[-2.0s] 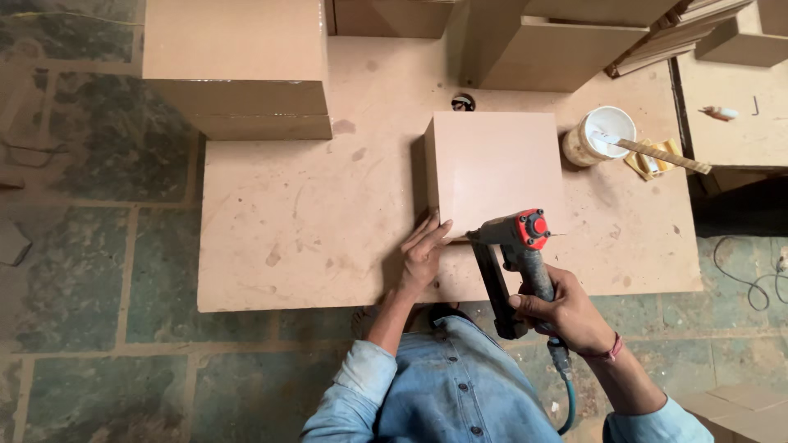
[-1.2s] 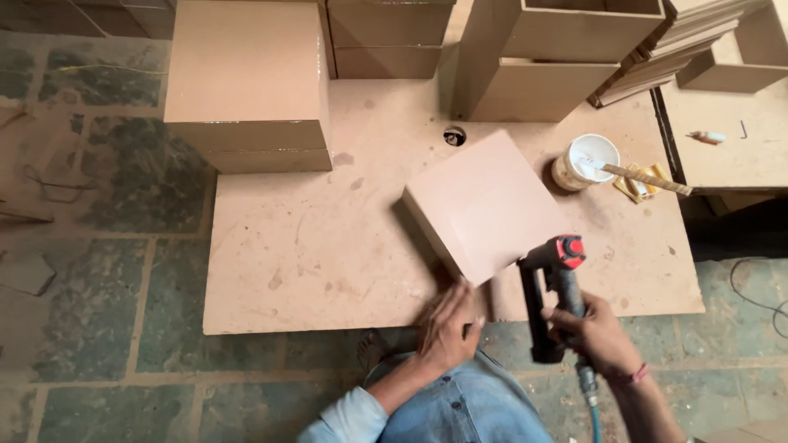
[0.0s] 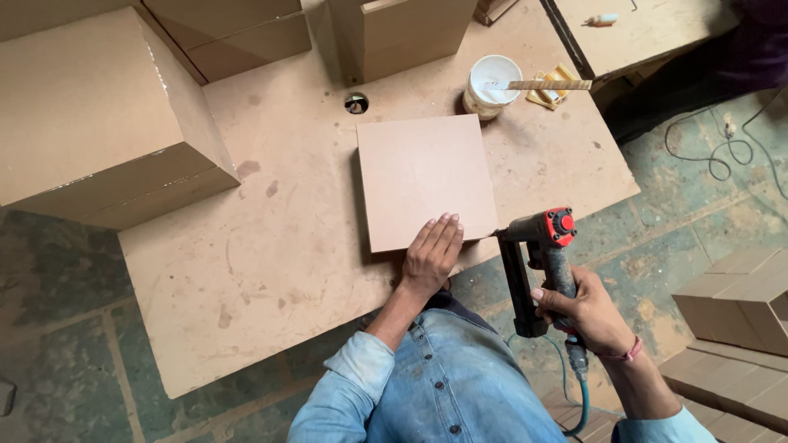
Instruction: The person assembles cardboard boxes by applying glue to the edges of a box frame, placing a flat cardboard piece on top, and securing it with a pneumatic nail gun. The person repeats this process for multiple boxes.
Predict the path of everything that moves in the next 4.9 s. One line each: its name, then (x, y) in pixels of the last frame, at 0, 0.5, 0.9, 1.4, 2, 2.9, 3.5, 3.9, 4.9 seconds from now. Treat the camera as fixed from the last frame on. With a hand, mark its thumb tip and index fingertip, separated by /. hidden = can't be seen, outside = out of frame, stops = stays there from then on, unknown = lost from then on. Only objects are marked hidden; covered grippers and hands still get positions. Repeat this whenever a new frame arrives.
pneumatic nail gun: (542, 250) (531, 249) (506, 250) (492, 252) (456, 252) (484, 238) (570, 214) (580, 215) (585, 260)
square cardboard box with closed top: (426, 182) (428, 179) (430, 176) (428, 175) (431, 171) (437, 169) (453, 164) (450, 159) (466, 153)
left hand: (453, 236)/(460, 224) (446, 234)/(450, 221) (408, 244)/(393, 219) (401, 246)/(390, 223) (389, 244)/(389, 224) (393, 248)/(392, 251) (438, 253)/(436, 236) (426, 232)/(410, 192) (401, 176)/(393, 160)
right hand: (534, 291)/(533, 274) (525, 294)/(523, 276) (498, 296)/(505, 287) (485, 300)/(482, 274) (455, 301)/(455, 276) (480, 282)/(494, 279) (558, 252)/(558, 233) (568, 249)/(566, 240) (570, 292)/(572, 289)

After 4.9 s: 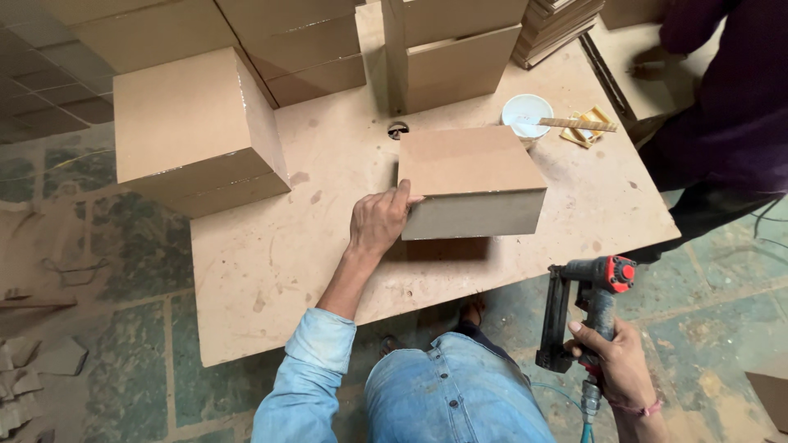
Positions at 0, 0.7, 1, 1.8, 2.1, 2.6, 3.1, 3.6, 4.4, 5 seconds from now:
pneumatic nail gun: (591, 295) (561, 292) (500, 288) (480, 289) (530, 287) (561, 283) (566, 284) (543, 256) (523, 280) (518, 281)
square cardboard box with closed top: (470, 178) (464, 215) (469, 223) (463, 219) (466, 218) (462, 218) (463, 216) (452, 214) (435, 221) (433, 221)
left hand: (410, 194)/(405, 180) (441, 282)/(418, 256) (448, 287)/(428, 254) (453, 289)/(426, 252) (459, 282)/(442, 257) (450, 281)/(438, 258) (455, 283)/(436, 258) (407, 227)/(384, 194) (461, 273)/(454, 254) (461, 276)/(454, 258)
right hand: (573, 326)/(578, 324) (558, 334)/(564, 327) (510, 338)/(508, 311) (496, 341)/(498, 315) (538, 330)/(553, 332) (566, 330)/(567, 310) (565, 328)/(580, 328) (538, 293)/(547, 295) (532, 333)/(538, 323) (528, 336)/(537, 326)

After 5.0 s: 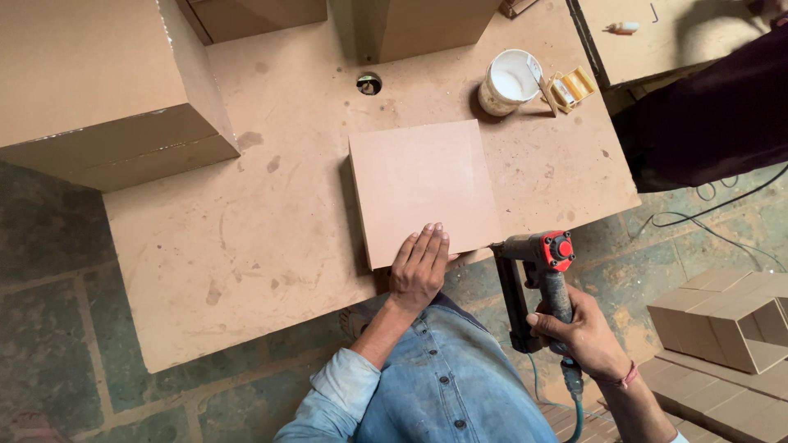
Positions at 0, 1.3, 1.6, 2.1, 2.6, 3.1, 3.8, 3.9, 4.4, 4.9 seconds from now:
pneumatic nail gun: (537, 271) (445, 273) (444, 276) (568, 205) (553, 164) (549, 156) stops
square cardboard box with closed top: (424, 193) (418, 192) (419, 192) (431, 193) (431, 212) (422, 221) outside (39, 1) outside outside
left hand: (454, 254)/(447, 235) (383, 261)/(384, 239) (382, 260)/(386, 238) (382, 247)/(362, 219) (381, 255)/(361, 235) (372, 283)/(348, 266) (71, 119)/(28, 98) (68, 118)/(37, 100) (70, 124)/(39, 114) (287, 211)/(265, 196)
right hand: (529, 319)/(536, 307) (450, 322)/(445, 290) (451, 324)/(446, 292) (569, 231)/(567, 233) (545, 181)/(554, 166) (472, 188)/(442, 194) outside outside outside outside

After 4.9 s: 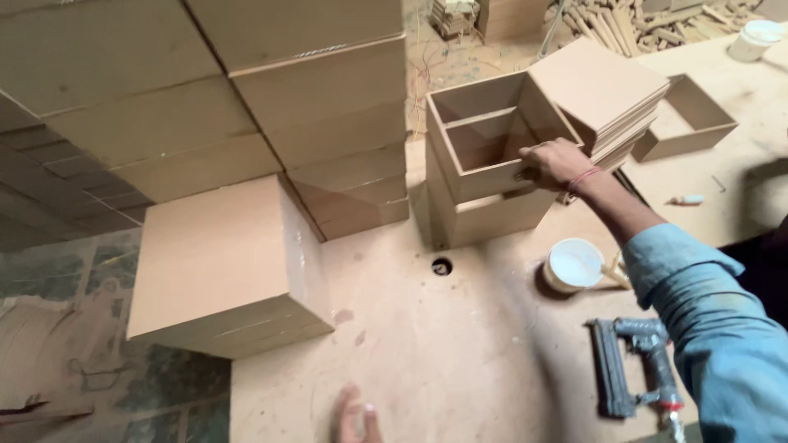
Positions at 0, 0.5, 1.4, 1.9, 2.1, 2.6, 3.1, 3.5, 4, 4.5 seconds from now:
open square box frame: (502, 129) (479, 303) (449, 370) (450, 366) (436, 378) (420, 376) (419, 374) (440, 380) (450, 378) (455, 371)
wooden glue stick: (611, 273) (611, 273) (598, 262) (615, 285) (601, 305) (520, 348) (506, 433) (546, 413) (528, 442) outside
left hand: (368, 399)/(351, 382) (427, 395)/(402, 354) (418, 427)/(402, 401) (415, 423)/(400, 398) (391, 423)/(378, 398) (357, 403)/(351, 382) (362, 393)/(351, 386) outside (378, 433)/(368, 389) outside/(433, 396)
right hand: (518, 177)/(529, 166) (524, 370)/(523, 363) (615, 278)/(608, 268) (636, 298)/(623, 290) (622, 313)/(613, 310) (550, 365)/(522, 345) (534, 424)/(509, 416) (568, 435)/(548, 409) outside/(534, 433) outside/(546, 437)

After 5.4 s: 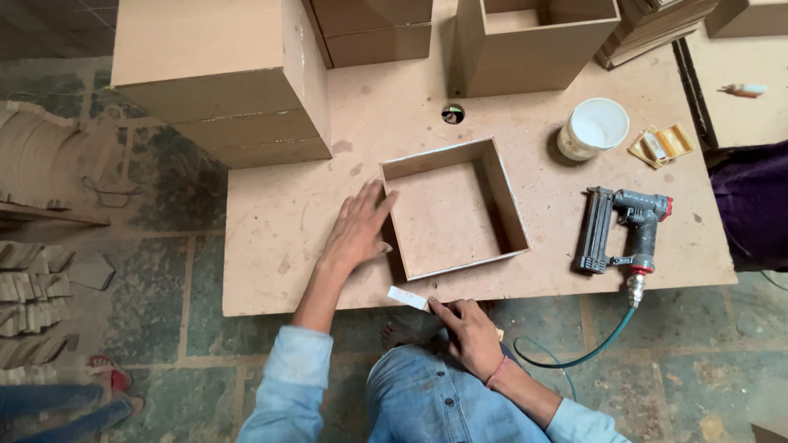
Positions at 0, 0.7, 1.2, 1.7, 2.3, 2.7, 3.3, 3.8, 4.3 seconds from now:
open square box frame: (454, 208) (453, 211) (456, 217) (456, 217) (456, 217) (456, 217) (398, 216) (388, 226) (393, 227)
flat square cardboard panel: hidden hidden hidden hidden outside outside (482, 207) (459, 213) (462, 212)
wooden glue stick: (426, 306) (517, 277) (448, 298) (605, 149) (639, 127) stops
left hand: (387, 251)/(396, 191) (440, 266)/(435, 246) (366, 267)/(356, 257) (377, 271)/(374, 267) (378, 251)/(375, 254) (374, 249)/(373, 258) (450, 298)/(415, 254) (442, 287)/(405, 245) (445, 280)/(413, 244)
right hand: (457, 335)/(437, 301) (524, 308)/(521, 279) (471, 336)/(458, 307) (620, 171)/(616, 161) outside outside (560, 236)/(548, 234) (523, 250)/(532, 225) (520, 244)/(526, 219)

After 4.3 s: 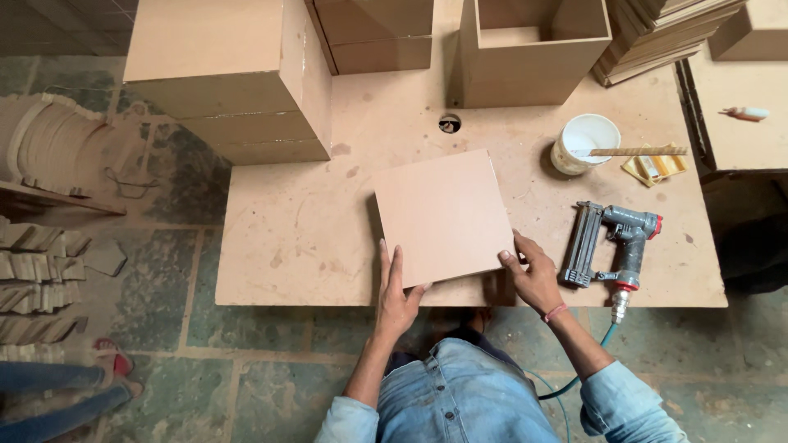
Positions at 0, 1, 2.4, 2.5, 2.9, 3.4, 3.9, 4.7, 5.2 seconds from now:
pneumatic nail gun: (613, 239) (612, 232) (539, 278) (528, 280) (496, 282) (437, 287) (445, 289) (559, 295) (534, 314)
open square box frame: (380, 228) (381, 226) (372, 218) (373, 217) (379, 214) (386, 212) (382, 206) (441, 284) (440, 282)
left hand: (425, 283)/(396, 245) (417, 283)/(397, 256) (413, 281)/(392, 253) (412, 281)/(393, 253) (407, 280)/(399, 254) (401, 282)/(402, 254) (403, 277)/(398, 252) stops
right hand: (502, 254)/(511, 231) (616, 250)/(645, 244) (535, 307)/(546, 313) (525, 311)/(534, 314) (494, 317)/(504, 311) (442, 325)/(451, 312) (451, 326)/(463, 325) (553, 322)/(560, 334) (527, 344)/(533, 347)

